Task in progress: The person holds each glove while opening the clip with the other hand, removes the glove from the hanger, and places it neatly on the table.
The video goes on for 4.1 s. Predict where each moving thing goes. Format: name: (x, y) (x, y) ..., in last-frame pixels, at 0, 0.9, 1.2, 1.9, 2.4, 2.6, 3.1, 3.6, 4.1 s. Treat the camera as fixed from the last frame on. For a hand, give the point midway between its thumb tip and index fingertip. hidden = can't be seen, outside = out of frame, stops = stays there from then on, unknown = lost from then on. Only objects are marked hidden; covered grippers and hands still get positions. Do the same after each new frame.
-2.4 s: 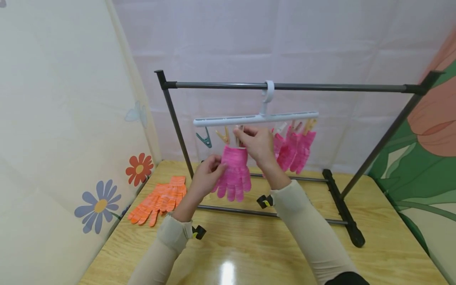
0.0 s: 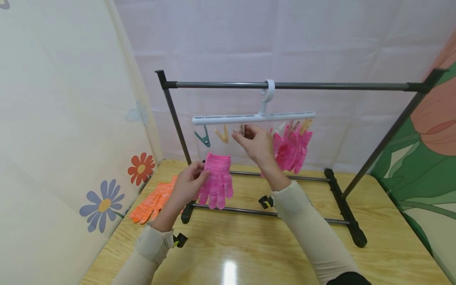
pink knit glove: (217, 180) (207, 186) (205, 187) (200, 188) (192, 189) (190, 190) (184, 192) (178, 194) (173, 197)
left hand: (213, 172) (203, 177) (201, 178) (195, 179) (188, 180) (185, 181) (179, 183) (173, 186) (168, 188)
right hand: (239, 133) (240, 134) (241, 134) (243, 133) (254, 130) (262, 129) (282, 125) (288, 125) (287, 126)

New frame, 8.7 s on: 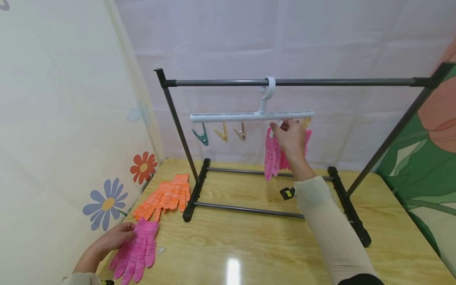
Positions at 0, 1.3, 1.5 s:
pink knit glove: (140, 249) (152, 243) (154, 243)
left hand: (138, 237) (152, 231) (153, 230)

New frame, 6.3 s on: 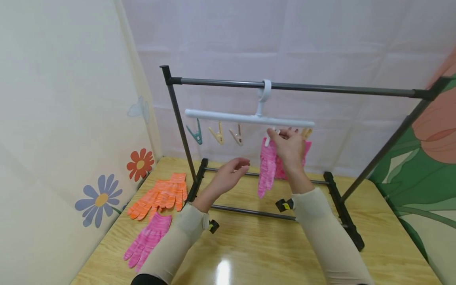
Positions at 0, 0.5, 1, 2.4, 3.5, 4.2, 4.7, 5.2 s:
pink knit glove: (267, 167) (267, 167) (266, 167) (263, 174) (256, 179) (251, 182) (248, 185) (241, 187)
left hand: (253, 164) (264, 158) (264, 153) (263, 160) (257, 165) (252, 168) (248, 171) (240, 174)

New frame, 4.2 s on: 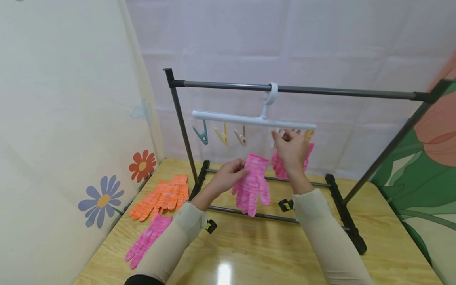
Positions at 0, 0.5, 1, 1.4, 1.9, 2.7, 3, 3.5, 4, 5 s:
pink knit glove: (253, 184) (249, 186) (243, 189) (234, 191) (229, 194) (219, 201) (214, 207) (210, 215) (204, 226) (200, 234)
left hand: (254, 170) (249, 173) (242, 175) (234, 178) (228, 181) (218, 190) (215, 195) (210, 203) (205, 212) (201, 221)

